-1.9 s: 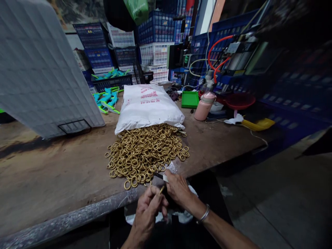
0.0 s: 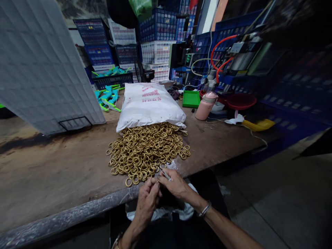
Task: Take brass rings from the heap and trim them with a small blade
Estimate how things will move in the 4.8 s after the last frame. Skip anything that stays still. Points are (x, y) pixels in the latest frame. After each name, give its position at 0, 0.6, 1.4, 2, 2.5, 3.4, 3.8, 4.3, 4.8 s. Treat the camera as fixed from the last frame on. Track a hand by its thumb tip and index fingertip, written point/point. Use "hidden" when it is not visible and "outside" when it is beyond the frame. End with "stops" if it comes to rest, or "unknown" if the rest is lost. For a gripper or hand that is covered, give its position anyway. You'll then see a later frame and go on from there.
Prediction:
small blade with white-wrapped handle: (165, 174) (163, 183) (164, 168) (164, 164) (167, 171) (165, 176) (161, 181) (160, 169) (157, 167)
brass ring: (157, 181) (157, 184) (155, 188) (153, 195) hidden hidden hidden hidden hidden
brass ring: hidden hidden hidden hidden (162, 179) (156, 179) (155, 183) (154, 185) (147, 191)
left hand: (159, 181)/(160, 189) (158, 181)/(158, 187) (157, 184)/(163, 193) (156, 181)/(157, 186) (161, 184)/(164, 181) (156, 179)/(156, 183) (155, 179)/(154, 183) (154, 184)/(157, 190) (147, 180)/(150, 185)
right hand: (159, 176)/(163, 181) (165, 184)/(163, 186) (167, 170)/(166, 166) (167, 167)/(166, 164) (163, 176)/(165, 182) (163, 176)/(164, 183) (167, 186)/(161, 183) (164, 173)/(159, 171) (159, 169)/(156, 170)

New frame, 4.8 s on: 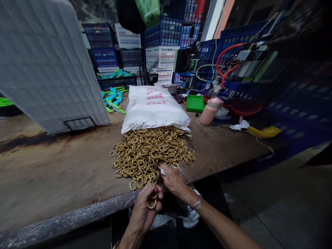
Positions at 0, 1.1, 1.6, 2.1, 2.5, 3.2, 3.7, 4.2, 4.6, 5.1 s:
small blade with white-wrapped handle: (162, 171) (169, 173) (170, 174) (164, 186) (164, 187) (168, 179) (169, 177) (169, 175) (168, 176) (165, 179)
brass ring: hidden (159, 180) (161, 183) (159, 189) (159, 190) (160, 187) (160, 185) (160, 184) (159, 183) (158, 189)
left hand: (154, 184)/(156, 189) (161, 178)/(160, 182) (160, 182)/(160, 188) (161, 184)/(159, 188) (160, 185)/(159, 189) (160, 187)/(160, 193) (161, 186)/(160, 191) (159, 184)/(159, 190) (157, 184)/(157, 188) (158, 190)/(158, 195)
right hand: (164, 173)/(161, 174) (161, 174)/(164, 179) (165, 175)/(166, 182) (172, 192)/(163, 186) (171, 191)/(164, 188) (162, 177)/(163, 184) (160, 177)/(162, 185) (160, 175)/(163, 184) (163, 176)/(164, 183) (173, 184)/(167, 181)

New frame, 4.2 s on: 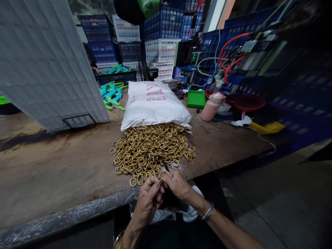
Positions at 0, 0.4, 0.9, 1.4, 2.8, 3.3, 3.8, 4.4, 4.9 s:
small blade with white-wrapped handle: (169, 172) (168, 173) (165, 176) (158, 172) (168, 174) (167, 173) (168, 176) (169, 171) (158, 168)
brass ring: (160, 181) (158, 180) (157, 186) (150, 194) hidden hidden hidden hidden hidden
brass ring: hidden hidden hidden hidden (160, 178) (160, 180) (157, 180) (160, 189) (150, 196)
left hand: (158, 181)/(159, 187) (157, 182)/(157, 185) (158, 187)/(158, 191) (151, 189)/(154, 187) (162, 181)/(163, 184) (159, 180)/(161, 188) (156, 181)/(155, 184) (157, 188)/(156, 192) (152, 186)/(154, 187)
right hand: (160, 172)/(162, 181) (163, 173)/(164, 180) (173, 181)/(167, 178) (158, 175)/(157, 172) (161, 174)/(162, 180) (160, 173)/(162, 183) (163, 175)/(163, 182) (173, 176)/(168, 173) (162, 171)/(160, 169)

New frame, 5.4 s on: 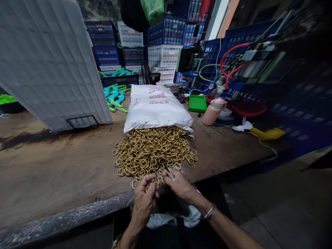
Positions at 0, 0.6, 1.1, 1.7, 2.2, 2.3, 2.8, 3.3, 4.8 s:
small blade with white-wrapped handle: (170, 174) (170, 177) (168, 177) (164, 183) (167, 176) (168, 176) (161, 187) (162, 184) (161, 166)
brass ring: (162, 178) (162, 184) (160, 184) (158, 185) (160, 187) (159, 186) (155, 191) (155, 191) (147, 192)
left hand: (158, 181)/(156, 177) (160, 185)/(162, 186) (160, 183)/(161, 192) (157, 181)/(157, 188) (160, 187)/(158, 194) (158, 188)/(158, 194) (155, 186)/(154, 192) (157, 192)/(155, 200) (147, 185)/(148, 186)
right hand: (164, 176)/(165, 179) (163, 178)/(164, 185) (161, 177)/(162, 185) (165, 185)/(161, 186) (173, 183)/(167, 178) (172, 182)/(166, 179) (168, 192)/(160, 186) (169, 189)/(162, 187) (160, 167)/(159, 169)

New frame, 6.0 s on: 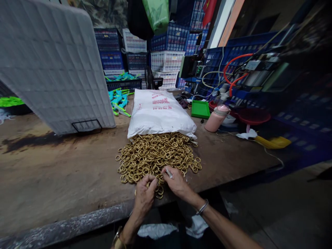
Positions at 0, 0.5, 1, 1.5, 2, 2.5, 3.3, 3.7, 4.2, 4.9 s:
right hand: (163, 171)/(164, 178) (160, 172)/(164, 179) (159, 175)/(162, 180) (162, 172)/(163, 180) (167, 179)/(166, 183) (173, 180)/(168, 177) (158, 175)/(158, 183) (156, 177)/(155, 184) (159, 176)/(157, 178) (159, 179)/(158, 179)

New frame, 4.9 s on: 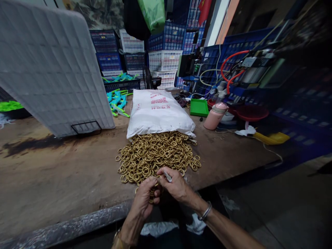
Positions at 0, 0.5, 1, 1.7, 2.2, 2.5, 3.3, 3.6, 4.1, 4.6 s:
small blade with white-wrapped handle: (167, 176) (166, 177) (166, 176) (162, 184) (163, 182) (175, 168) (163, 179) (164, 176) (171, 173) (171, 174)
brass ring: (158, 179) (157, 181) (157, 183) (157, 189) (157, 188) (167, 206) hidden hidden hidden hidden
left hand: (159, 178)/(157, 181) (158, 180)/(157, 178) (157, 181)/(156, 183) (155, 180)/(153, 180) (156, 180)/(152, 178) (164, 203)/(162, 199) unknown
right hand: (158, 178)/(157, 178) (156, 179)/(155, 179) (156, 176)/(155, 180) (172, 188)/(162, 183) (169, 182)/(164, 181) (181, 174)/(175, 172) (164, 180)/(165, 177) (167, 179)/(165, 177) (170, 173)/(167, 174) (170, 173)/(167, 171)

